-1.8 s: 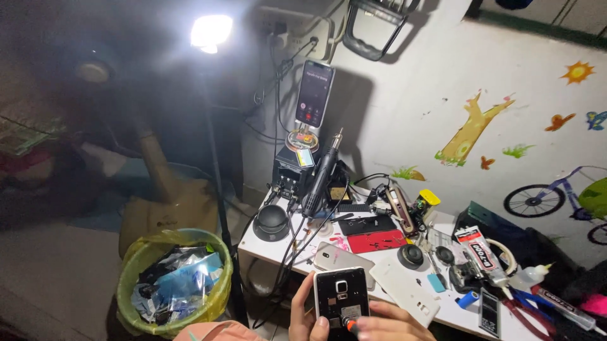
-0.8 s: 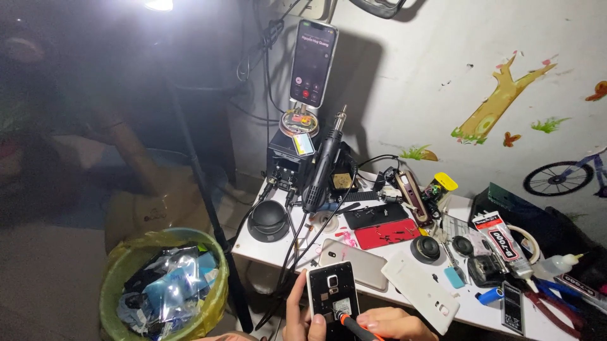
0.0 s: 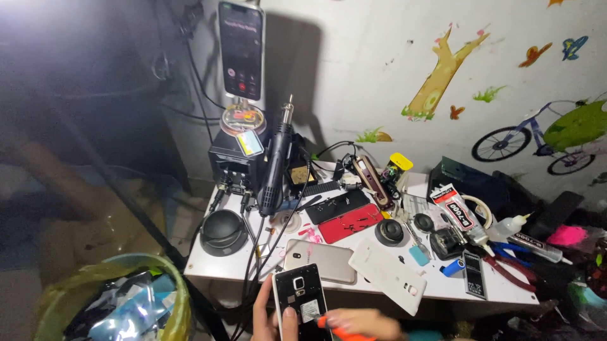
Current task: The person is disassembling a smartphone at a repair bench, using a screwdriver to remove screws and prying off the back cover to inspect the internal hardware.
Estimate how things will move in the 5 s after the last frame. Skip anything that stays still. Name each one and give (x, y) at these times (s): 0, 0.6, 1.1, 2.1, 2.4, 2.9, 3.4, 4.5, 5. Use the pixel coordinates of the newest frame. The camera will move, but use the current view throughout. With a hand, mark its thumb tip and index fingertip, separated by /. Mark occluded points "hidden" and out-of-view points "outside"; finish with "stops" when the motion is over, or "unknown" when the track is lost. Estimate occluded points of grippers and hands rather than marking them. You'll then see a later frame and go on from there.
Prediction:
white-edged smartphone with black inner frame: (303, 311) (301, 307) (294, 305) (302, 306) (299, 305) (297, 304) (295, 300) (302, 307) (306, 310)
orange and black screwdriver: (349, 332) (355, 221) (342, 214) (334, 270) (332, 270) (325, 274) (318, 290) (301, 273) (292, 281)
left hand: (290, 309)/(269, 277) (285, 305)/(266, 277) (276, 310)/(292, 292) (318, 314)/(315, 307) (318, 315)/(313, 313) (319, 315)/(311, 316) (320, 304)/(310, 312) (314, 314)/(271, 269) (314, 316)/(271, 267)
right hand: (358, 335)/(339, 324) (347, 218)/(341, 203) (341, 211)/(339, 199) (338, 266)/(342, 249) (333, 271)/(337, 255) (323, 277)/(325, 260) (317, 304)/(328, 269) (297, 283)/(308, 259) (299, 286)/(292, 269)

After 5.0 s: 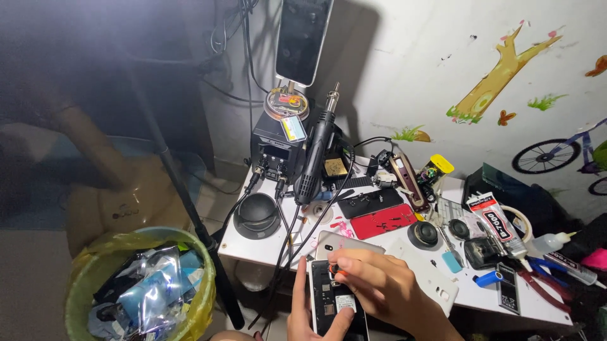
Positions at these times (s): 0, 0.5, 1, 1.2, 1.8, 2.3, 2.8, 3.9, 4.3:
white-edged smartphone with black inner frame: (338, 303) (352, 314) (356, 321) (357, 324) outside outside outside outside outside
orange and black screwdriver: (339, 273) (356, 289) (372, 299) (376, 309) outside outside hidden outside outside
left hand: (346, 310)/(303, 256) (357, 314)/(323, 264) (360, 318)/(329, 269) (361, 321)/(331, 271) (378, 340)/(348, 283) outside/(349, 285) outside/(345, 284) outside/(316, 304) outside/(322, 316)
right hand: (342, 279)/(343, 261) (358, 294)/(355, 283) (382, 307)/(376, 282) (391, 316)/(376, 295) outside/(402, 325) outside/(400, 326) outside/(393, 327) outside outside

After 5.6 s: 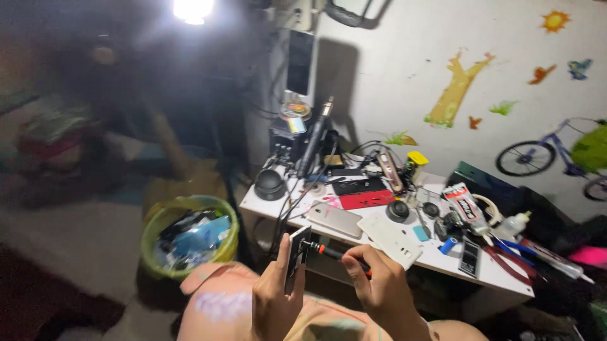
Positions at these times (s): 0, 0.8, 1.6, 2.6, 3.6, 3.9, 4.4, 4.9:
white-edged smartphone with black inner frame: (298, 260) outside (259, 333) (271, 340) (276, 338) outside outside outside
orange and black screwdriver: (341, 259) (297, 338) (303, 329) (307, 319) (315, 325) (316, 327) (314, 334) (314, 334)
left hand: (301, 266)/(284, 240) outside/(244, 319) (267, 339)/(251, 305) outside/(265, 331) outside/(271, 334) outside/(269, 336) outside/(270, 339) outside
right hand: (346, 261)/(345, 261) outside/(302, 340) (296, 333)/(301, 328) (312, 310)/(314, 328) (312, 323)/(313, 333) (312, 324)/(317, 334) (312, 330)/outside (314, 325)/outside

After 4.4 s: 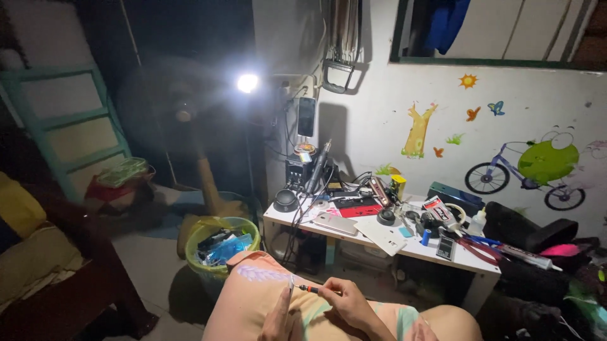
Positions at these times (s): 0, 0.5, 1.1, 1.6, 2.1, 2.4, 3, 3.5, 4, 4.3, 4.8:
white-edged smartphone with black inner frame: (289, 296) (290, 299) (284, 307) (256, 312) (254, 315) (255, 312) (255, 314) (253, 315) (252, 318) (251, 315) (273, 303)
orange and black screwdriver: (321, 292) (320, 293) (318, 294) (320, 295) (329, 289) (345, 282) (332, 281) (356, 276) (343, 272) (335, 269) (320, 264)
white phone back cover: (380, 236) (380, 236) (380, 236) (380, 236) (380, 236) (380, 236) (380, 236) (380, 236) (381, 238) (382, 232) (292, 302)
left hand: (295, 315)/(287, 289) (296, 316)/(292, 311) (294, 322)/(284, 294) (265, 311)/(245, 303) (270, 320)/(252, 313) (256, 310)/(253, 312) (253, 312)/(253, 316) (254, 313)/(253, 321) (262, 328)/(253, 317) (249, 313)/(247, 314) (254, 300)/(278, 298)
right hand: (318, 287)/(320, 298) (320, 285)/(322, 301) (318, 291)/(320, 300) (319, 295)/(319, 301) (325, 287)/(328, 290) (343, 271)/(341, 260) (327, 284)/(322, 266) (352, 275)/(350, 256) (394, 253)/(389, 256) (397, 254)/(390, 260) (317, 271)/(318, 284)

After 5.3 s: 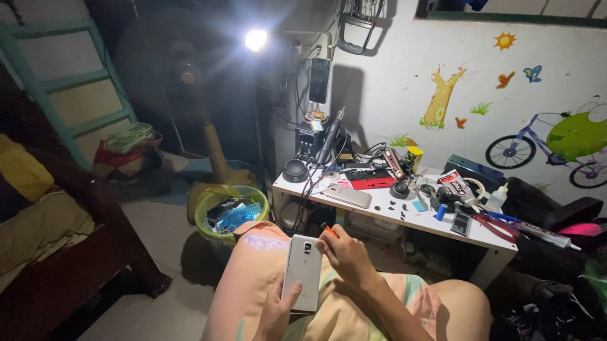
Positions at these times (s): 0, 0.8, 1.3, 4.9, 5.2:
white-edged smartphone with black inner frame: (302, 274) (305, 280) (305, 288) (270, 212) (283, 229)
orange and black screwdriver: (331, 232) (332, 244) (333, 251) hidden (352, 214)
white phone back cover: (303, 274) (305, 280) (305, 289) (268, 216) (282, 231)
left hand: (298, 280)/(300, 272) (303, 286)/(306, 273) (294, 265)/(304, 258) (236, 222)/(233, 223) (249, 247)/(243, 250)
right hand: (318, 243)/(324, 247) (319, 248)/(321, 253) (319, 264)/(324, 266) (318, 232)/(315, 210) (331, 223)/(324, 218)

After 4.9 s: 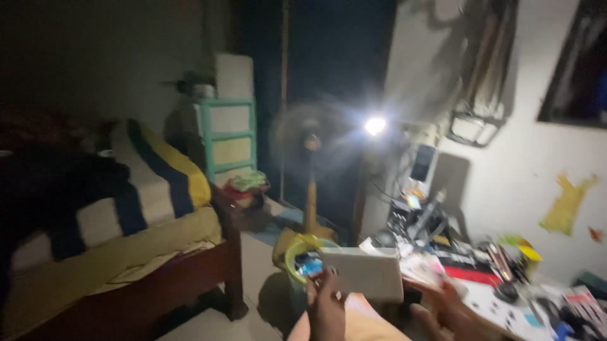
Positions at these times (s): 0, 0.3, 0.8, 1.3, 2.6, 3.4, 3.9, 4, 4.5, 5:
white-edged smartphone with black inner frame: (360, 273) (375, 290) (410, 338) outside outside (389, 334) (388, 338) outside outside outside
orange and black screwdriver: hidden (452, 295) (456, 299) (444, 319) outside (458, 337) (482, 340) (505, 336) (473, 325) (454, 310)
white phone back cover: (360, 275) (375, 291) (410, 340) outside outside (391, 338) outside outside outside outside
left hand: (328, 272)/(324, 273) (338, 299)/(330, 300) (393, 339)/(397, 332) (395, 320)/(404, 339) outside/(401, 340) outside/(389, 333) (388, 331)/(379, 327) (388, 334)/(377, 325) outside/(376, 326) outside/(398, 323)
right hand: (411, 304)/(410, 281) (428, 298)/(420, 290) (435, 307)/(425, 314) (415, 331)/(410, 333) outside/(429, 330) (405, 331)/(412, 327) (470, 337)/(503, 309) (485, 332)/(545, 300) (451, 326)/(513, 307) (428, 319)/(480, 273)

